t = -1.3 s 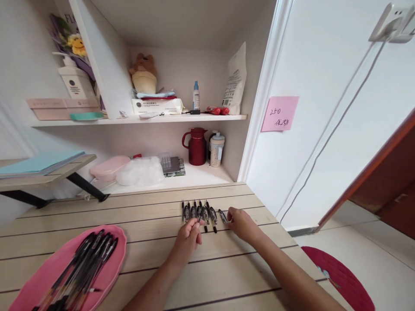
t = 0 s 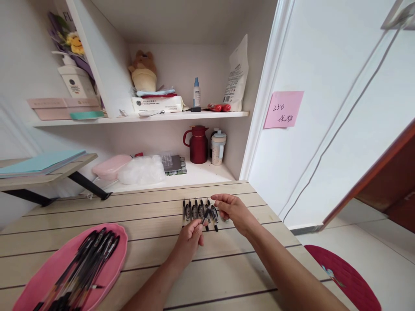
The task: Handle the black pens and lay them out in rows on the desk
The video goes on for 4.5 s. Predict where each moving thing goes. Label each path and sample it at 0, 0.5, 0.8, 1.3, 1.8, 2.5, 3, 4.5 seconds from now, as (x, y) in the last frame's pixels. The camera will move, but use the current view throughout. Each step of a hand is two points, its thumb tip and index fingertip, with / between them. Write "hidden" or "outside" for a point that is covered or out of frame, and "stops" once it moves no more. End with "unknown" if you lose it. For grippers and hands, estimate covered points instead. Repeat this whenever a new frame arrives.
black gel pen: (204, 219) (204, 222) (204, 222) (204, 221) (205, 221) (204, 221) (205, 220) (85, 239)
clear pen cap with black clip: (224, 216) hidden hidden hidden hidden (223, 200) (212, 208) (95, 224)
left hand: (203, 226)/(208, 225) (204, 228)/(209, 226) (204, 227)/(209, 226) (204, 228)/(209, 226) (203, 227)/(208, 225) (203, 227)/(207, 225) (203, 227)/(208, 227) (82, 253)/(82, 258)
right hand: (214, 203)/(212, 200) (210, 209)/(213, 211) (210, 211)/(211, 212) (210, 210)/(210, 210) (211, 208)/(213, 210) (221, 197)/(222, 201) (208, 207)/(209, 207) (214, 229)/(219, 232)

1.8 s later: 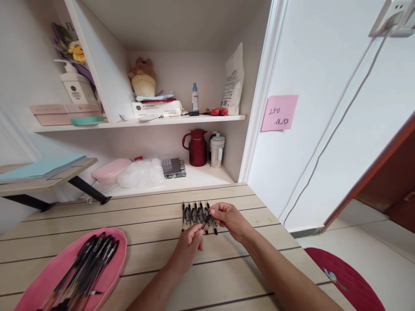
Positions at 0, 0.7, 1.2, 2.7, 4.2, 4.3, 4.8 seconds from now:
black gel pen: (204, 224) (203, 224) (204, 223) (86, 243) hidden hidden hidden
black gel pen: (215, 228) (215, 228) (215, 228) (208, 233) (188, 239) (190, 239) (192, 230)
clear pen cap with black clip: hidden (222, 203) (211, 211) (96, 228) hidden hidden hidden
left hand: (203, 230)/(208, 229) (203, 230)/(207, 228) (203, 230)/(208, 230) (82, 258)/(83, 263) (194, 237)/(197, 239) (195, 237)/(198, 239) (197, 235)/(200, 235)
right hand: (211, 211)/(212, 213) (220, 200)/(222, 203) (207, 210)/(208, 210) (214, 232)/(219, 235) (219, 227)/(217, 221) (222, 229)/(219, 222) (207, 201)/(207, 201)

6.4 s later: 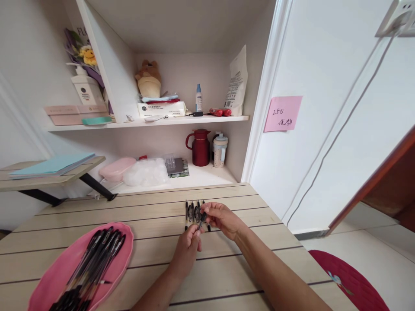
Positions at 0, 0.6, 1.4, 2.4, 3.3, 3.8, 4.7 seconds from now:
black gel pen: (200, 224) (201, 224) (200, 223) (201, 220) (199, 216) (120, 226) (86, 257)
clear pen cap with black clip: hidden hidden (216, 212) (206, 209) (205, 207) (130, 212) hidden
left hand: (201, 232)/(205, 231) (202, 232)/(205, 232) (201, 232)/(204, 231) (201, 230)/(205, 231) (196, 228)/(200, 223) (116, 234)/(123, 231) (77, 261)/(82, 258)
right hand: (205, 211)/(205, 212) (206, 211)/(208, 212) (218, 210)/(217, 206) (202, 210)/(203, 212) (210, 199)/(209, 206) (213, 200)/(212, 204) (211, 209)/(213, 213)

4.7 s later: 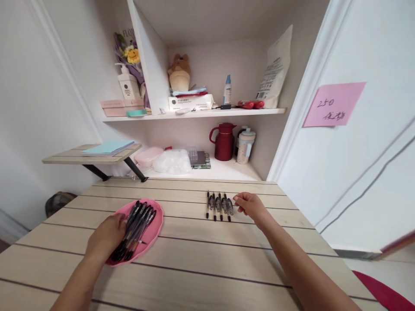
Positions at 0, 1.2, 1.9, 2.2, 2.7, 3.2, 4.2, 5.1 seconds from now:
black gel pen: (228, 208) (207, 203) (211, 200) (215, 201) (220, 205) stops
left hand: (125, 220)/(127, 220) (209, 206)/(211, 207) (211, 207)/(213, 209) (214, 211)/(217, 213) (218, 214)/(221, 219) stops
right hand: (234, 199)/(236, 203) (215, 222)/(216, 226) (238, 214)/(236, 211) (239, 203)/(236, 202) (233, 194)/(233, 194) (229, 198)/(230, 200) stops

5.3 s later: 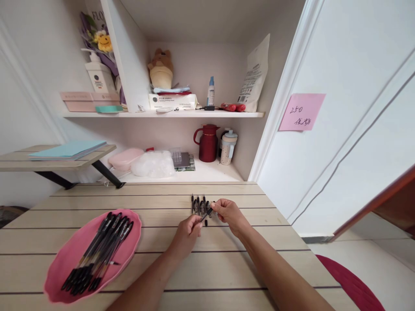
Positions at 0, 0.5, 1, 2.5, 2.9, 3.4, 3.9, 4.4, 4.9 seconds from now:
black gel pen: (205, 216) (205, 215) (202, 214) (205, 213) (205, 215) (192, 201) (104, 237) hidden hidden
black gel pen: (206, 222) (206, 222) (206, 222) (206, 222) (206, 222) (206, 222) (206, 222) (206, 222) (209, 210)
clear pen cap with black clip: hidden hidden (216, 208) (213, 205) (212, 207) (198, 193) (113, 223) hidden hidden
left hand: (202, 225)/(205, 226) (202, 224)/(205, 226) (200, 222)/(203, 223) (201, 224)/(204, 227) (200, 226)/(203, 229) (184, 213)/(188, 212) (100, 254)/(106, 248) (139, 244)/(138, 248) (194, 223)/(196, 222)
right hand: (212, 203)/(218, 210) (214, 204)/(214, 207) (220, 206)/(214, 206) (208, 208)/(209, 208) (207, 210)/(208, 210) (217, 199)/(214, 203) (217, 205)/(216, 206) (212, 216)/(215, 222) (210, 218)/(212, 224)

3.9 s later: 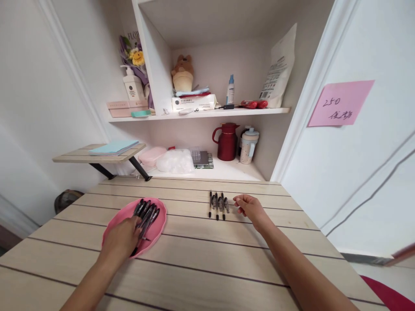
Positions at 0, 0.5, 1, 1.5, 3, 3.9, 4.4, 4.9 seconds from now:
black gel pen: (223, 206) (223, 206) (227, 198) (203, 196) (222, 197) (221, 197) stops
left hand: (138, 228)/(141, 225) (166, 224)/(165, 227) (212, 214)/(214, 213) (206, 200)/(207, 205) (222, 215)/(224, 223) (222, 215)/(223, 223) (222, 215)/(224, 221) (221, 214)/(222, 220)
right hand: (236, 200)/(234, 201) (230, 210)/(233, 216) (228, 212)/(230, 217) (234, 202)/(233, 205) (235, 191)/(233, 191) (229, 194)/(232, 199) (229, 195)/(228, 197) (231, 193)/(229, 195)

